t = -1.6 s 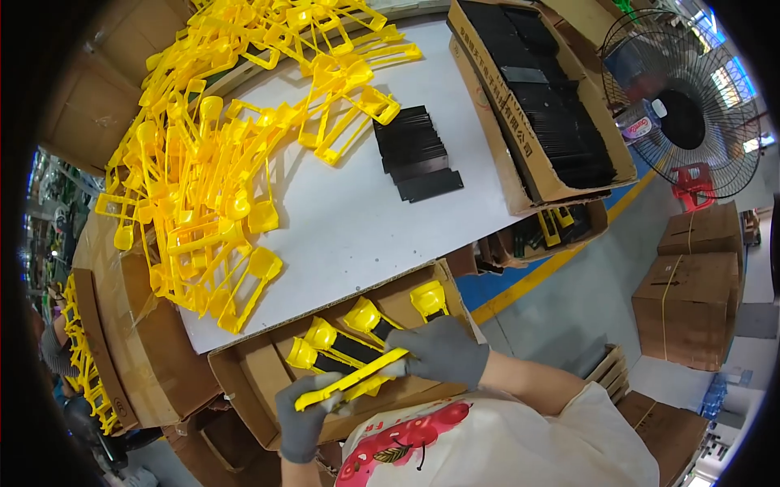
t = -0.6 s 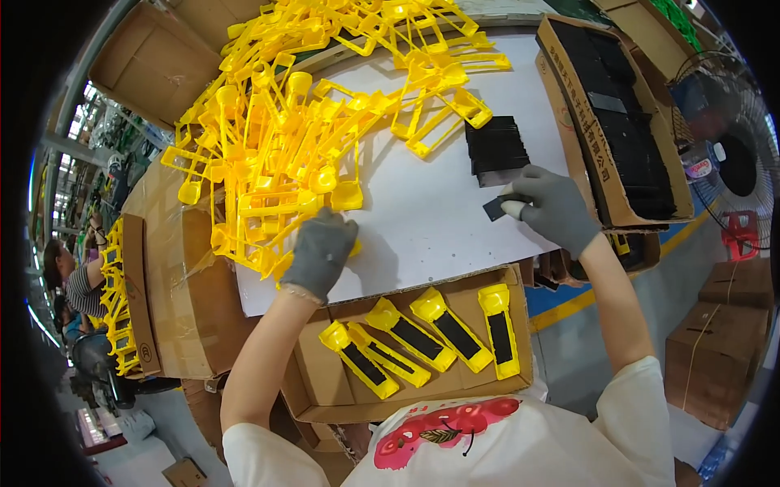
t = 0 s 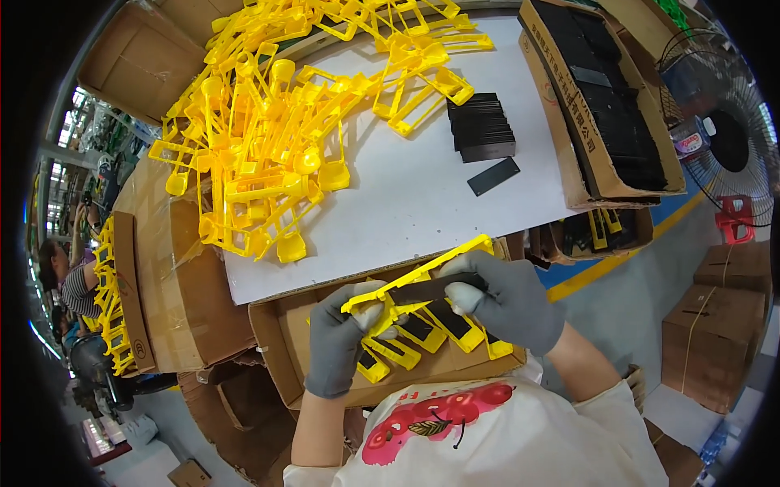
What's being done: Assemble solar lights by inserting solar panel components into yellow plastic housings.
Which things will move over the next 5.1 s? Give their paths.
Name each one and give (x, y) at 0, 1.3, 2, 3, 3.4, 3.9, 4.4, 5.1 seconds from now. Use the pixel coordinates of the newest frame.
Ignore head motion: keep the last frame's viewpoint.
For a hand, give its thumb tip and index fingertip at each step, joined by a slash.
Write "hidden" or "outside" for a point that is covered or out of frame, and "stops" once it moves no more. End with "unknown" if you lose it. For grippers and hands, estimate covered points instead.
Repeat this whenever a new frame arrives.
yellow plastic housing: (417, 285) (388, 339) (420, 341) (423, 352) (420, 306) (424, 306) (415, 334) (321, 357)
black solar panel: (433, 290) (396, 333) (423, 338) (607, 282) (451, 306) (438, 306) (423, 339) (324, 361)
left hand: (376, 306)/(381, 282) (358, 354)/(365, 341) (378, 352)/(386, 337) (371, 371)/(394, 353) (387, 338)/(392, 314) (404, 334)/(408, 314) (396, 349)/(397, 329) (310, 348)/(299, 331)
right hand: (455, 289)/(453, 271) (430, 342)/(410, 287) (452, 352)/(427, 307) (589, 268)/(585, 272) (489, 294)/(477, 283) (461, 300)/(456, 290) (453, 321)/(447, 298) (506, 187)/(491, 170)

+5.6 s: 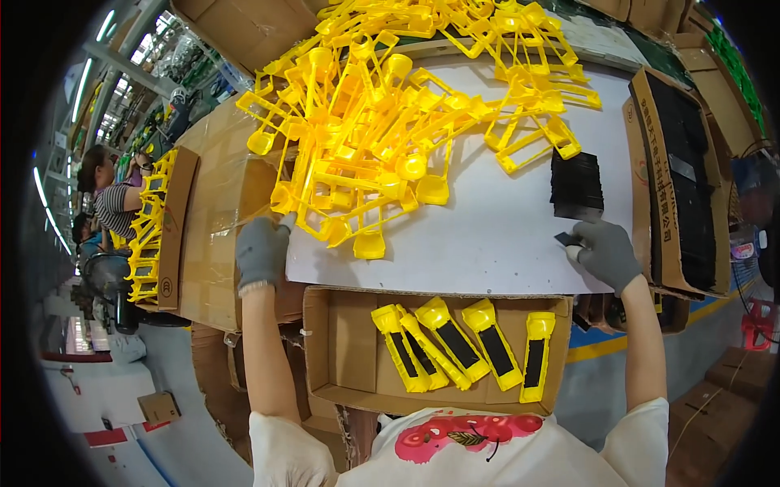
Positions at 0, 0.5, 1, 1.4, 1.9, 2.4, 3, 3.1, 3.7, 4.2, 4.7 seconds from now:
yellow plastic housing: (292, 185) (292, 185) (292, 176) (352, 204) (453, 281) (510, 336) (527, 330) (526, 328) (511, 361) (496, 361) (509, 366)
black solar panel: (573, 240) (573, 272) (547, 296) (557, 295) (550, 270) (565, 273) (529, 335) (528, 334) (502, 366) (486, 364) (499, 368)
black solar panel: hidden hidden hidden hidden hidden (583, 230) (583, 230) (583, 230) (583, 230) (583, 230) (565, 226)
left hand: (292, 219)/(281, 225) (288, 209)/(280, 199) (290, 173)/(296, 167) (341, 186)/(343, 181) (419, 266)/(430, 253) (464, 337)/(472, 318) (468, 335)/(477, 317) (469, 335)/(477, 319) (464, 359)/(470, 344) (458, 343)/(460, 326) (468, 192)/(472, 177)
right hand: (576, 254)/(578, 243) (567, 272)/(578, 265) (560, 290)/(558, 284) (570, 287)/(563, 286) (565, 287)/(556, 270) (571, 285)/(572, 271) (535, 335)/(541, 322) (530, 335)/(538, 322) (521, 363)/(526, 351) (579, 285)/(584, 269) (567, 235)/(567, 216)

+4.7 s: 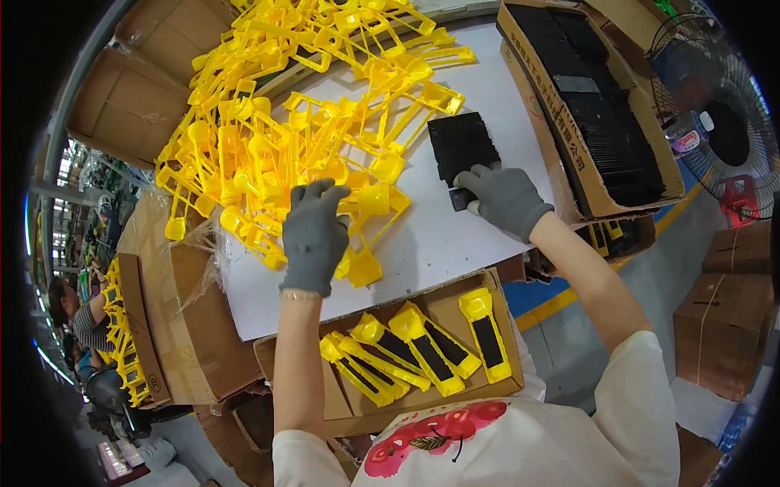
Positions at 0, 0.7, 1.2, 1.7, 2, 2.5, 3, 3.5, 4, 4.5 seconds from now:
yellow plastic housing: (341, 203) (306, 243) (416, 316) (429, 325) (429, 322) (446, 361) (439, 362) (447, 343) stops
yellow plastic housing: hidden hidden (308, 248) (308, 248) (308, 248) (308, 248) (308, 248) (304, 244) (394, 285) (416, 326)
black solar panel: (469, 196) (474, 251) (443, 315) (443, 326) (440, 329) (448, 364) (437, 362) (450, 341) stops
black solar panel: hidden (477, 197) (477, 197) (477, 197) (477, 197) (477, 197) (477, 197) (468, 201) (451, 272) (447, 328)
left hand: (348, 208)/(345, 192) (292, 288)/(290, 252) (385, 331)/(392, 309) (395, 335)/(404, 313) (405, 337)/(409, 315) (418, 362)/(422, 343) (414, 347)/(412, 336) (343, 259)/(325, 236) (359, 303)/(356, 272) (383, 344)/(394, 323)
right hand: (475, 203)/(470, 185) (491, 255)/(489, 244) (464, 311)/(459, 295) (465, 314)/(466, 300) (461, 317)/(463, 304) (476, 353)/(482, 331) (505, 307)/(506, 271) (468, 202)/(459, 188) (473, 265)/(469, 250) (471, 320)/(464, 303)

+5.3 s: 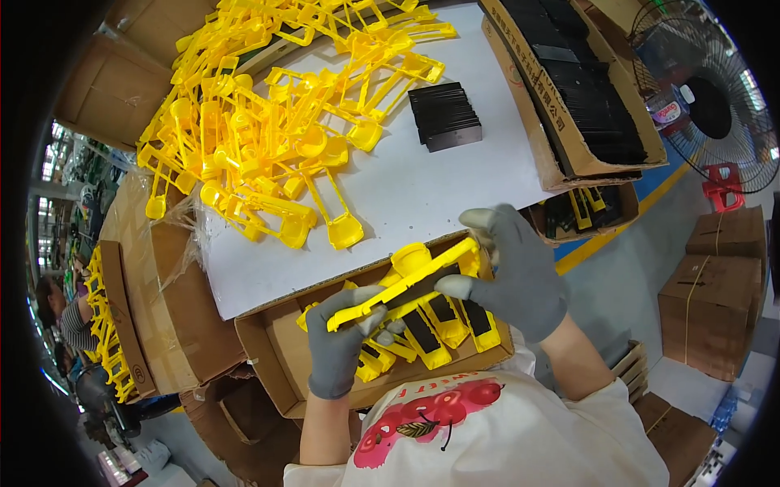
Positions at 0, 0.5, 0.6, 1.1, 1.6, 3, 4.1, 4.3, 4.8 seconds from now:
yellow plastic housing: (405, 291) (406, 337) (401, 343) (402, 367) (356, 340) (314, 321) stops
yellow plastic housing: (333, 208) (333, 208) (333, 208) (333, 208) (333, 208) (308, 223) (391, 299) (390, 303) (388, 345)
black solar panel: (420, 287) (410, 343) (406, 348) (407, 372) (359, 337) (341, 347) stops
black solar panel: hidden hidden hidden hidden hidden (455, 159) (409, 299) (407, 300) (395, 350)
left hand: (382, 314)/(384, 293) (382, 345)/(384, 331) (378, 351)/(380, 337) (379, 376)/(381, 364) (323, 353)/(325, 339) (289, 259)/(293, 252) (373, 325)/(372, 303) (376, 326)/(376, 306) (361, 359)/(360, 342)
right hand: (446, 281)/(464, 232) (438, 333)/(445, 319) (434, 340)/(442, 327) (431, 365)/(441, 348) (433, 308)/(442, 256) (476, 167)/(479, 152) (415, 299)/(430, 279) (419, 297)/(448, 252) (423, 343)/(430, 317)

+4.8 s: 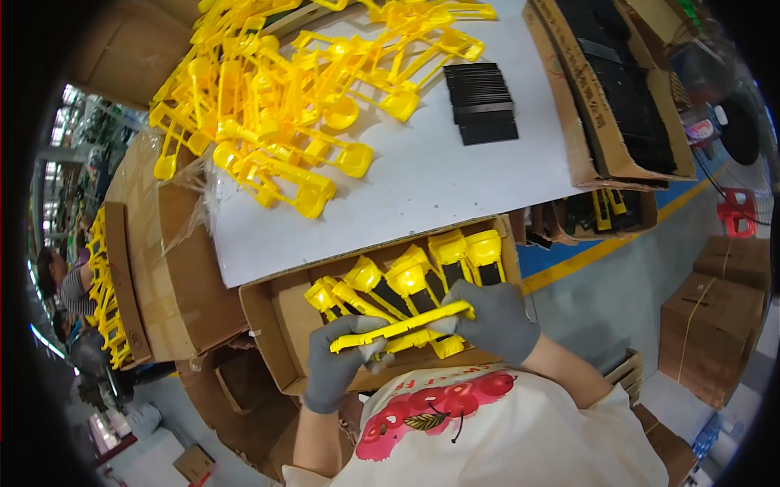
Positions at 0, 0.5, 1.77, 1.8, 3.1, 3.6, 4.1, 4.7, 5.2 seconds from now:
yellow plastic housing: (402, 329) (312, 332) (311, 322) stops
yellow plastic housing: (286, 180) (286, 180) (283, 182) (282, 182) (379, 302) (398, 306) (405, 304) (413, 326) (284, 350)
black solar panel: (408, 334) (318, 337) (321, 326) stops
black solar panel: hidden (488, 133) (498, 166) (499, 168) (409, 302) (419, 304) (422, 304) (421, 329) (291, 352)
left hand: (371, 341)/(371, 323) (291, 322)/(281, 305) (302, 192)/(307, 175) (301, 190)/(306, 174) (366, 322)/(373, 301) (375, 322)/(383, 301) (382, 323)/(389, 303) (394, 338)/(396, 322) (266, 342)/(264, 331)
right hand: (437, 328)/(447, 303) (464, 264)/(470, 235) (517, 174)/(527, 168) (520, 176)/(530, 171) (435, 296)/(432, 285) (439, 299)/(439, 287) (440, 297)/(442, 286) (447, 315)/(453, 301) (440, 310)/(443, 271)

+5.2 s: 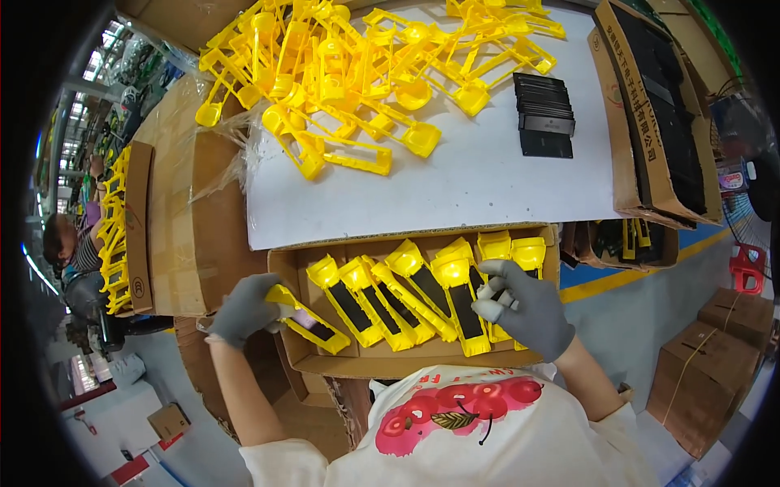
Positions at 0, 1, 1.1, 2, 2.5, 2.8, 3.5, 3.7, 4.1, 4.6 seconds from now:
yellow plastic housing: (307, 321) (320, 300) stops
yellow plastic housing: (294, 141) (355, 181) (365, 179) (374, 183) (375, 191) (363, 179) (435, 206) (448, 229) (475, 254) (465, 263)
yellow plastic housing: (347, 155) (403, 172) (414, 164) (420, 162) (419, 169) (410, 175) (416, 171) stops
black solar panel: (312, 325) (321, 303) stops
black solar panel: (546, 146) (546, 146) (546, 146) (546, 146) (546, 146) (550, 146) (544, 157) (559, 182) (497, 257) (484, 267)
left hand: (286, 310)/(286, 299) (325, 202)/(324, 167) (335, 203)/(328, 171) (341, 203)/(336, 173) (324, 209)/(326, 179) (325, 204)/(323, 193) (391, 233)/(395, 218) (407, 251)/(413, 237) (433, 273)/(442, 253) (441, 283)/(446, 263)
right hand: (481, 305)/(490, 268) (479, 337)/(456, 293) (468, 342)/(447, 297) (388, 348)/(377, 326) (420, 280)/(407, 261) (554, 157)/(553, 145) (544, 172)/(547, 151) (560, 177)/(554, 164) (513, 259)/(513, 243) (506, 268)/(528, 238)

